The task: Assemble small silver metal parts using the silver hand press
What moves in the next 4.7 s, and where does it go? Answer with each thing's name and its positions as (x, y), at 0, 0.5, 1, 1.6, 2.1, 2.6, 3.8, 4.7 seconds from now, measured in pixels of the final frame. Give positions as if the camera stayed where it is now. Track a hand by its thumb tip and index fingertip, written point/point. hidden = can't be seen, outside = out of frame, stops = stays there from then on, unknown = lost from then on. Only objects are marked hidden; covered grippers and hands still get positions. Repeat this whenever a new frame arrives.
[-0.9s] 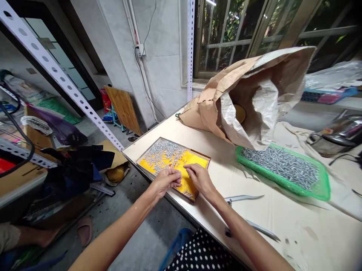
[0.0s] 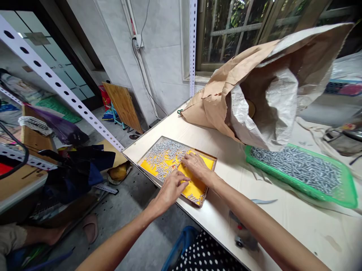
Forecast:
left hand: (187, 182)/(190, 182) (181, 166)/(180, 165) (189, 178)/(186, 180) (192, 172)/(189, 174) (194, 177)/(188, 182) (192, 181)/(188, 184) (190, 168)/(185, 173) (173, 161)/(173, 165)
right hand: (186, 164)/(184, 165) (185, 159)/(185, 164) (186, 174)/(186, 179) (190, 168)/(191, 173) (189, 171)/(189, 174) (188, 174)/(188, 177) (186, 164)/(186, 168) (191, 167)/(188, 165)

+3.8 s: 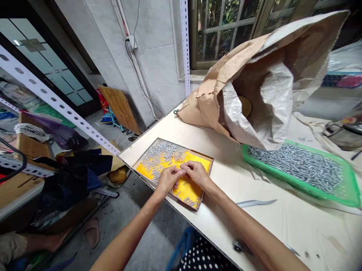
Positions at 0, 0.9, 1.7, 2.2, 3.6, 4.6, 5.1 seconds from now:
left hand: (186, 171)/(181, 176) (169, 164)/(169, 167) (180, 170)/(178, 177) (172, 162)/(173, 162) (181, 161)/(180, 160) (181, 159)/(180, 160) (184, 167)/(181, 166)
right hand: (182, 167)/(181, 171) (187, 169)/(184, 167) (181, 166)/(180, 167) (187, 169)/(184, 170) (191, 170)/(187, 171) (192, 169)/(187, 168) (188, 164)/(186, 163)

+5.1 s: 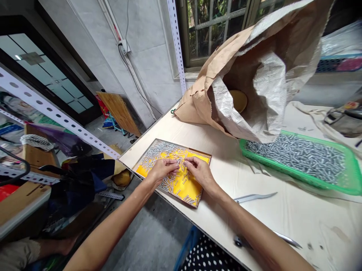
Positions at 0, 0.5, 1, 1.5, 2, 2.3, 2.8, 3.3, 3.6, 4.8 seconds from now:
left hand: (181, 166)/(179, 165) (181, 167)/(180, 165) (178, 159)/(178, 159) (185, 167)/(183, 166) (165, 164)/(166, 162) (164, 175)/(167, 174) (165, 167)/(164, 173) (160, 168)/(162, 167) (164, 173)/(168, 172) (161, 168)/(162, 168)
right hand: (185, 163)/(184, 162) (189, 167)/(187, 163) (189, 162)/(185, 159) (182, 163)/(183, 165) (174, 182)/(173, 181) (180, 174)/(179, 176) (176, 172)/(174, 172) (170, 175)/(170, 177) (179, 167)/(176, 168) (183, 172)/(182, 173)

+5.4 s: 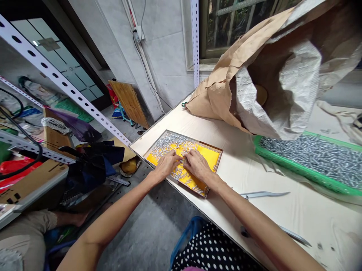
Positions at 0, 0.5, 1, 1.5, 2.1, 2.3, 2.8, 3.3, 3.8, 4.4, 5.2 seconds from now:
left hand: (179, 163)/(182, 160) (185, 166)/(184, 167) (179, 156)/(177, 152) (185, 152)/(187, 152) (181, 153)/(179, 156) (174, 159)/(174, 160) (173, 166)/(173, 168) (170, 163)/(172, 162) (174, 170)/(174, 171) (181, 165)/(180, 167) (199, 166)/(194, 164)
right hand: (185, 165)/(185, 160) (183, 161)/(182, 164) (187, 157)/(184, 157) (186, 153)/(186, 158) (188, 156)/(185, 156) (183, 166)/(182, 167) (186, 166)/(185, 167) (183, 168)/(183, 169) (194, 164)/(190, 161) (199, 175)/(197, 175) (194, 163)/(194, 164)

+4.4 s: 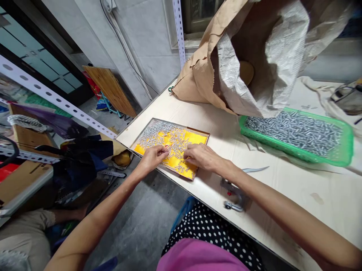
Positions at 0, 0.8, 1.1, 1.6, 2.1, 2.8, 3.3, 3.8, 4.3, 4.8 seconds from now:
small silver metal pin: hidden (182, 149) (180, 152) (180, 154) (179, 151) (187, 168) (186, 152) (183, 153) (173, 153) (162, 188)
left hand: (167, 153)/(167, 155) (184, 152)/(181, 151) (182, 157)/(179, 157) (185, 155)/(180, 158) (182, 151)/(178, 156) (185, 167)/(184, 166) (189, 158)/(188, 159) (188, 153)/(184, 155) (176, 155)/(174, 153) (163, 194)/(167, 186)
right hand: (186, 161)/(184, 161) (180, 150)/(180, 150) (179, 153)/(181, 154) (181, 153)/(182, 153) (178, 147)/(181, 153) (189, 148)/(187, 142) (188, 152)/(189, 153) (189, 148)/(187, 151) (219, 158)/(216, 159) (295, 210)/(296, 204)

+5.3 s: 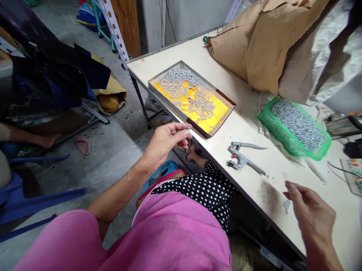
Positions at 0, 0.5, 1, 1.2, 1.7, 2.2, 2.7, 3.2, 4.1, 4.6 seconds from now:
silver hand press: (242, 158) (242, 158) (242, 154) (237, 153) (232, 152) (232, 151) (233, 153) (233, 155) (236, 158) (234, 159)
small silver metal pin: (190, 129) (237, 145) (243, 140) (243, 148) (243, 159) (245, 161) (241, 156) (238, 157) (237, 159) (235, 161)
left hand: (193, 131)/(192, 127) (237, 147)/(234, 146) (246, 141)/(239, 141) (246, 151)/(240, 152) (241, 168)/(242, 170) (245, 162)/(242, 162) (247, 157)/(235, 157) (242, 161)/(233, 159) (240, 160)/(230, 160) (242, 164)/(228, 162)
right hand: (288, 185)/(288, 185) (282, 177)/(271, 173) (276, 154)/(265, 147) (269, 149)/(262, 141) (259, 142)/(254, 139) (260, 139)/(256, 139) (265, 146)/(259, 145) (262, 150)/(258, 146) (254, 172)/(266, 150) (253, 177)/(262, 157)

